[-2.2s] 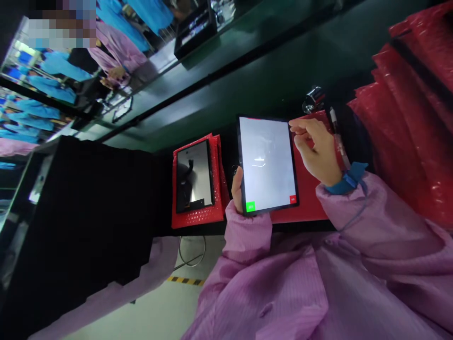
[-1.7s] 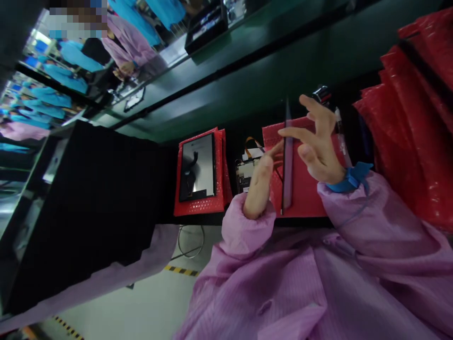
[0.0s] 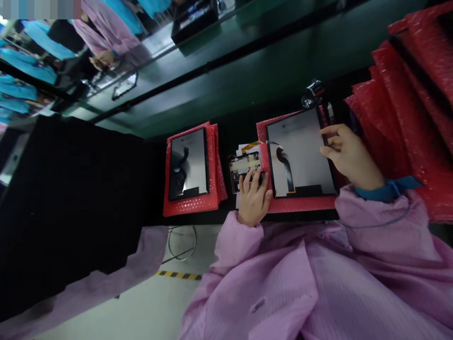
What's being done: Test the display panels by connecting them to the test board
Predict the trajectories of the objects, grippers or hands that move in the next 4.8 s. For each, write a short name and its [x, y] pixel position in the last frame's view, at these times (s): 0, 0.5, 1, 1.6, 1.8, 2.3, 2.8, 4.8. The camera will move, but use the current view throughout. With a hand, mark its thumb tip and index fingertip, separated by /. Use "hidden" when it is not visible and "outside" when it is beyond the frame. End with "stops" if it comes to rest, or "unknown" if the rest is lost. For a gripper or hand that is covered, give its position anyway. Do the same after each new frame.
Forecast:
display panel with black flex cable: [299, 155] [297, 157] [297, 157] [297, 157] [297, 157] [296, 157] [296, 155] [185, 166]
red bubble-wrap sleeve: [297, 162] [297, 162] [297, 162] [297, 162] [297, 162] [294, 164] [292, 163] [184, 174]
orange test-board ribbon cable: [249, 146] [250, 152] hidden hidden hidden [241, 137] stops
left hand: [270, 191]/[269, 175] [256, 147]/[258, 143] [266, 156]/[267, 163] [265, 155]/[266, 163] [264, 153]/[264, 161] [284, 184]/[273, 159] [287, 196]/[271, 167] [416, 135]/[388, 144]
right hand: [320, 150]/[319, 135] [265, 152]/[266, 154] [273, 159]/[273, 160] [270, 159]/[273, 161] [270, 157]/[272, 160] [315, 114]/[311, 112] [322, 96]/[317, 100] unknown

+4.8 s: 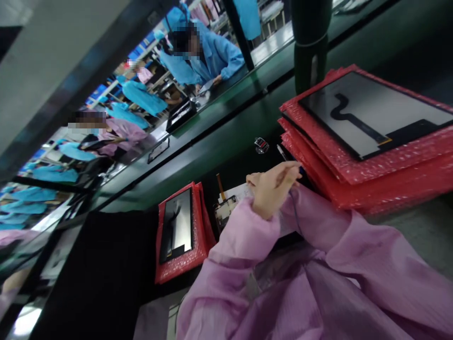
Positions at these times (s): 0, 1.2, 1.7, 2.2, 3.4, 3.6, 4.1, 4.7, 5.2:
display panel with black flex cable: [372, 113] [343, 131] [294, 168] [263, 193] stops
red bubble-wrap sleeve: [368, 123] [345, 139] [295, 175] [265, 198] [262, 195] stops
orange test-board ribbon cable: [220, 186] [220, 186] [220, 186] [220, 186] [216, 183] [207, 181] [219, 182] [226, 192] [231, 196]
left hand: [296, 167]/[298, 172] [295, 146]/[302, 157] [266, 192]/[259, 189] [255, 219]/[248, 211] [219, 183]/[208, 177] [213, 180]/[212, 176] [218, 181]/[223, 182] [226, 189]/[230, 196] [234, 197]/[233, 203]

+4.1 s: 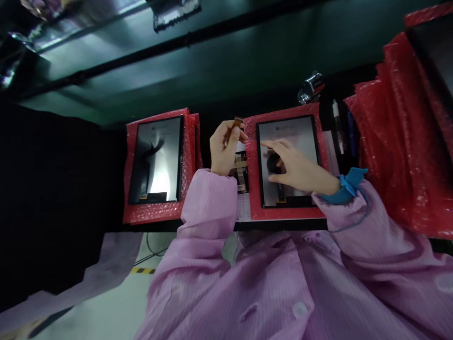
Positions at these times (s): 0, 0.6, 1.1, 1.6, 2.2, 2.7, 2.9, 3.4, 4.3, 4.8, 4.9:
orange test-board ribbon cable: [238, 126] [246, 146] [251, 155] [252, 155] [253, 156] [256, 156] [256, 155] [235, 149] stops
left hand: [239, 123]/[242, 128] [248, 141]/[246, 153] [254, 156]/[248, 163] [256, 159]/[250, 166] [259, 158]/[252, 166] [263, 160]/[257, 165] [262, 160]/[257, 164] [237, 185]/[232, 176] [239, 191]/[246, 177] [269, 199]/[269, 181] [273, 200]/[271, 183]
right hand: [270, 174]/[259, 141] [268, 149]/[265, 167] [261, 159]/[267, 165] [261, 160]/[264, 165] [261, 161]/[264, 166] [263, 165]/[264, 167] [262, 165]/[263, 166] [256, 175]/[257, 142] [280, 218]/[272, 213] [311, 197]/[321, 177] [318, 195]/[326, 176]

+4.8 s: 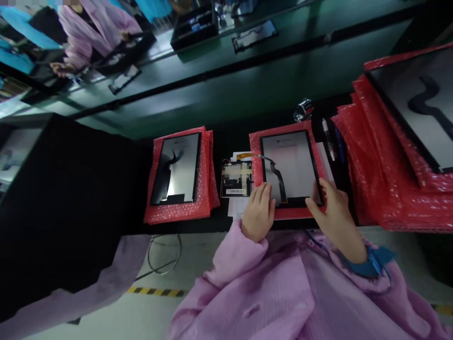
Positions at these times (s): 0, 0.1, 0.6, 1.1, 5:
display panel with black flex cable: [290, 169] [289, 169] [248, 165] [246, 162] [264, 155]
left hand: [272, 199]/[272, 184] [275, 200]/[273, 186] [237, 155]/[244, 147] [224, 163]/[235, 165] [227, 164]/[254, 153]
right hand: [308, 197]/[317, 180] [314, 193]/[320, 179] [260, 192]/[260, 171] [266, 183]/[271, 161] [299, 140]/[297, 121]

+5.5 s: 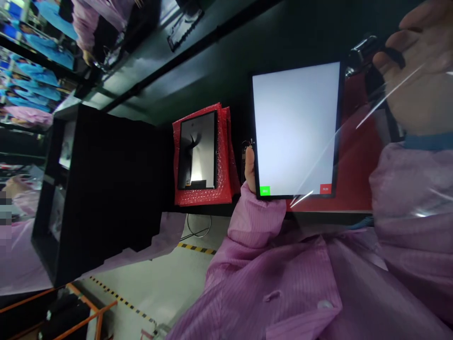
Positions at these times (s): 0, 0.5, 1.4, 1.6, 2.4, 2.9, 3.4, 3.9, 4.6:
display panel with black flex cable: [297, 130] [299, 133] [336, 140] [334, 147] [341, 141] [388, 147] [353, 146] [330, 146] [330, 146]
orange test-board ribbon cable: hidden hidden [277, 123] [277, 123] [277, 123] [277, 123] [277, 123] [280, 133] [284, 143]
left hand: [247, 151]/[282, 133] [253, 148]/[285, 136] [330, 146]/[341, 121] [280, 172]/[273, 159] [277, 182]/[274, 167] [294, 194]/[290, 169] [291, 193]/[287, 168] [280, 133]/[283, 122] [287, 145]/[284, 153]

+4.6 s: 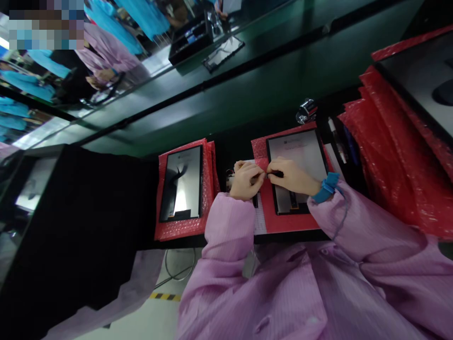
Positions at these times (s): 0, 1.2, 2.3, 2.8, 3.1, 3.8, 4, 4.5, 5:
display panel with black flex cable: [297, 172] [297, 172] [296, 172] [295, 172] [299, 167] [178, 179] [177, 183] [181, 186] [181, 186]
red bubble-wrap sleeve: [296, 178] [296, 178] [294, 179] [294, 179] [297, 173] [178, 188] [178, 192] [182, 194] [182, 194]
orange test-board ribbon cable: [260, 172] [261, 172] [242, 152] stops
left hand: [263, 173]/[262, 180] [264, 171]/[262, 178] [252, 180]/[235, 161] [287, 211]/[268, 187] [281, 209]/[248, 188] [162, 196]/[159, 212] [159, 195]/[156, 208] [185, 212]/[162, 204] [303, 235]/[304, 217]
right hand: [269, 175]/[272, 179] [268, 174]/[270, 179] [309, 130]/[308, 128] [319, 120]/[311, 121] [336, 101]/[335, 102] [295, 130]/[294, 125] [290, 138]/[286, 130] [303, 132]/[318, 99] [302, 130]/[305, 102]

